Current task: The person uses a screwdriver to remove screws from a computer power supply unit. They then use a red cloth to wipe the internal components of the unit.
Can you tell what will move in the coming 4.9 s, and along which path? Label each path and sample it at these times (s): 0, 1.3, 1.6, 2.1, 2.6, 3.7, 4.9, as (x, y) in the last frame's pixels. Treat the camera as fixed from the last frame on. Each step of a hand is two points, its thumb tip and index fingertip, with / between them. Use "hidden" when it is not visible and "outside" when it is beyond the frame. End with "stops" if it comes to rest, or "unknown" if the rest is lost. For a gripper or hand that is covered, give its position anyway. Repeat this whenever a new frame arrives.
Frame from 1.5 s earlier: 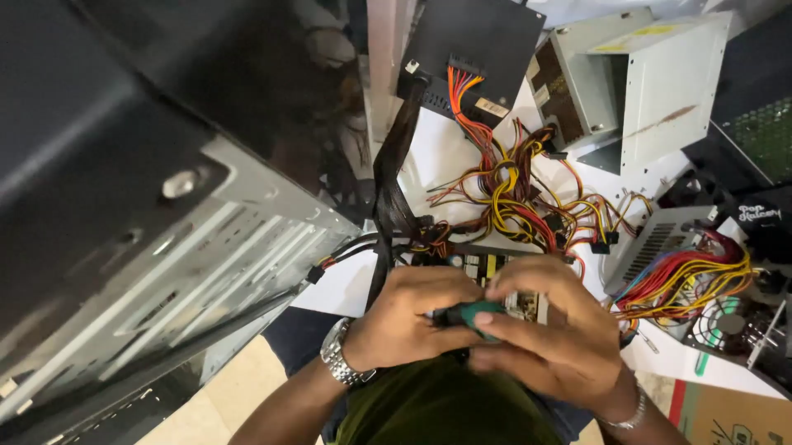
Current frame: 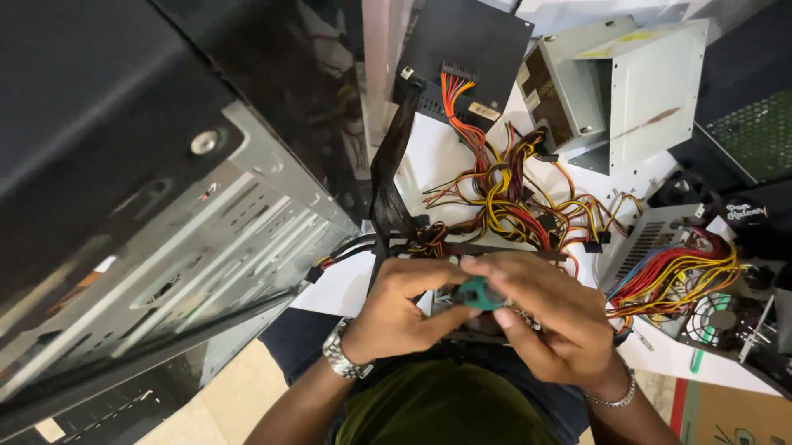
green-handled screwdriver: (474, 294) (464, 291) (443, 277) (457, 320) (449, 289) (738, 328) (638, 300)
left hand: (482, 306)/(478, 291) (475, 306)/(472, 286) (463, 296)/(462, 270) (487, 336)/(475, 288) (474, 302)/(462, 263) (579, 371)/(568, 272) (538, 373)/(544, 273)
right hand: (499, 309)/(488, 276) (499, 299)/(469, 270) (516, 287)/(510, 253) (502, 316)/(488, 307) (673, 191)/(642, 196) outside (615, 319)/(668, 295)

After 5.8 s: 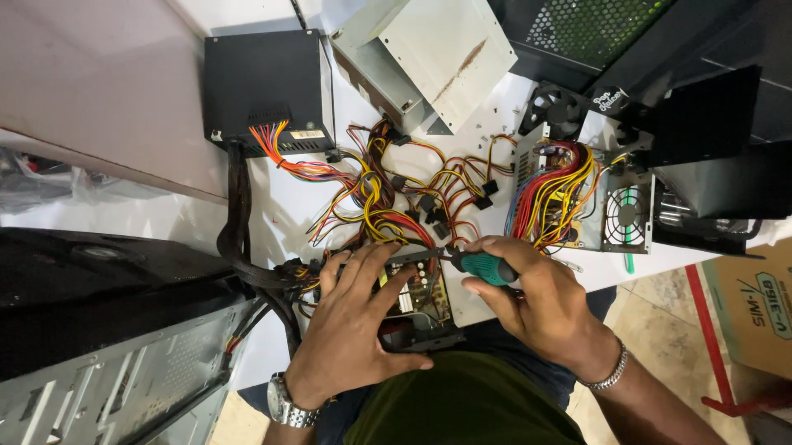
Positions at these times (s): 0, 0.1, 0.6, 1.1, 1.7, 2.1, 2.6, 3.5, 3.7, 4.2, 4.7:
green-handled screwdriver: (474, 263) (474, 262) (478, 268) (476, 267) (469, 260) (463, 265) (458, 274) (457, 259) (456, 254) (459, 243) (465, 238)
left hand: (439, 364)/(415, 268) (439, 364)/(415, 268) (439, 366)/(418, 269) (440, 364)/(418, 269) (437, 366)/(419, 271) (437, 363)/(419, 270) (445, 345)/(420, 269) (467, 269)/(446, 250) (455, 262)/(455, 248) (467, 258)/(464, 239) (445, 252)/(462, 230)
right hand: (468, 288)/(496, 247) (468, 287)/(495, 244) (467, 292)/(494, 251) (467, 289)/(492, 248) (436, 264)/(487, 239) (425, 266)/(494, 277) (446, 294)/(419, 248) (458, 285)/(445, 240) (470, 270)/(450, 232) (468, 263)/(452, 211) (476, 250)/(460, 213)

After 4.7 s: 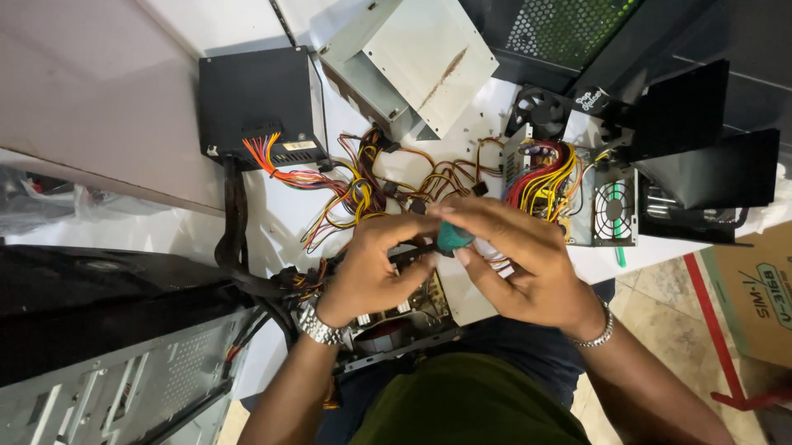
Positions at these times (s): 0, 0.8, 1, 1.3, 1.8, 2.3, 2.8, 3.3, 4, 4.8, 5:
green-handled screwdriver: (452, 239) (449, 246) (447, 250) (448, 261) (448, 255) (443, 240) (438, 250) (352, 305) (271, 359) (240, 352) (253, 343)
left hand: (436, 254)/(450, 231) (445, 260)/(444, 246) (449, 263)/(442, 249) (452, 270)/(444, 244) (455, 268)/(448, 229) (453, 264)/(453, 236) (457, 264)/(454, 245) (392, 322)/(382, 285) (306, 360)/(293, 339) (275, 333)/(266, 310) (285, 334)/(272, 310)
right hand: (461, 249)/(444, 214) (440, 283)/(438, 235) (460, 267)/(438, 228) (441, 286)/(441, 239) (441, 270)/(437, 234) (440, 259)/(442, 213) (466, 271)/(456, 224) (445, 305)/(434, 271) (493, 131)/(493, 135) unknown

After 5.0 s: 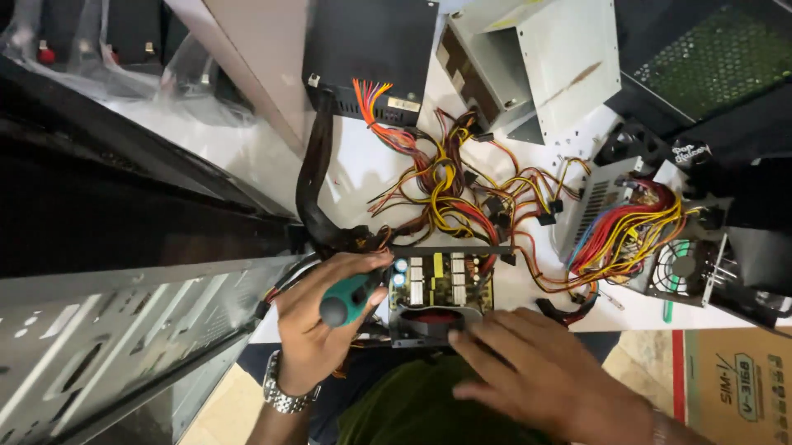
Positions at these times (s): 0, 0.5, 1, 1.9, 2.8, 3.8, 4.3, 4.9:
green-handled screwdriver: (354, 294) (387, 299) (394, 305) (391, 306) (399, 305) (442, 300) (432, 294) (439, 285)
open black power supply unit with cables: (438, 294) (468, 294) (467, 293) (467, 293) (466, 294) (470, 306) stops
left hand: (389, 294)/(382, 265) (405, 300)/(410, 272) (396, 304)/(416, 284) (411, 307)/(414, 281) (403, 305)/(416, 281) (445, 309)/(450, 281) (450, 297)/(440, 276) (447, 288)/(446, 266)
right hand: (456, 395)/(459, 344) (517, 340)/(505, 326) (517, 342)/(505, 328) (514, 344)/(504, 328) (514, 343)/(505, 328) (437, 322)/(435, 276) (448, 313)/(435, 271) (449, 313)/(436, 269)

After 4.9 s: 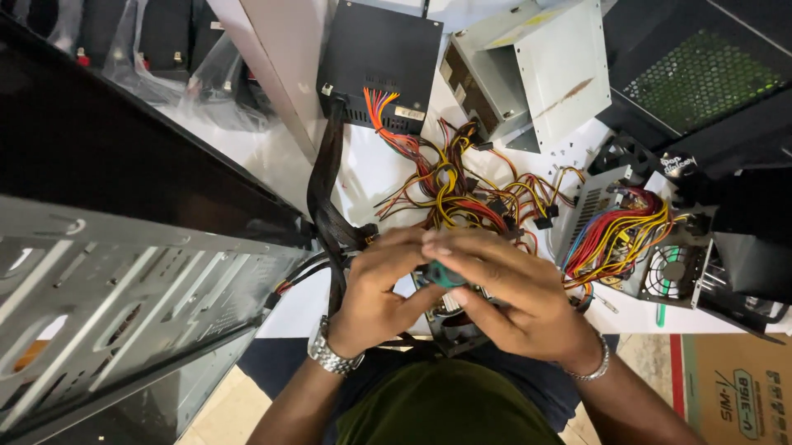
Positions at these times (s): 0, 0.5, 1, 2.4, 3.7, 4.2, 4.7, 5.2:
green-handled screwdriver: (439, 274) (435, 281) (440, 278) (440, 283) (561, 304) (716, 360) (707, 345) (679, 350)
left hand: (446, 280)/(446, 259) (447, 282)/(446, 260) (453, 287)/(443, 265) (452, 289)/(447, 264) (411, 301)/(405, 303) (406, 295)/(408, 303) (453, 258)/(455, 257) (560, 161)/(558, 181)
right hand: (448, 298)/(437, 256) (447, 302)/(431, 264) (444, 304)/(437, 271) (448, 312)/(441, 265) (582, 325)/(614, 282) outside/(766, 355) (767, 362)/(781, 334) (715, 361)/(742, 344)

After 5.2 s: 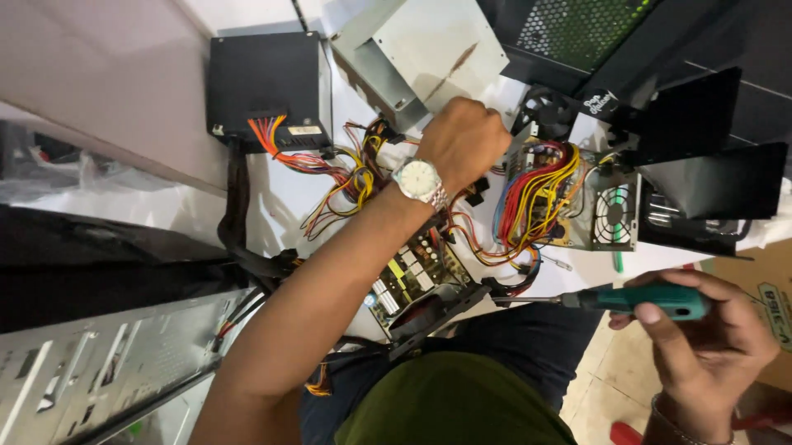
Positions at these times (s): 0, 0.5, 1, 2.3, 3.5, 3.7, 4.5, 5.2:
green-handled screwdriver: (606, 300) (623, 299) (644, 321) (464, 282) (468, 297) (473, 297) (536, 355) (509, 341)
open black power supply unit with cables: (416, 288) (416, 288) (416, 288) (383, 298) (389, 271) (395, 269) (389, 257) (393, 251)
left hand: (476, 132)/(475, 154) (492, 187)/(474, 220) outside (367, 334)/(331, 292) (355, 309)/(342, 288) (359, 308)/(346, 290) (396, 297)/(384, 266) (406, 291)/(409, 259)
right hand: (640, 304)/(666, 280) (666, 305)/(694, 293) (697, 324)/(713, 303) (465, 290)/(475, 284) (470, 299)/(466, 287) (466, 297)/(472, 279) (568, 378)/(542, 337) (527, 363)/(519, 333)

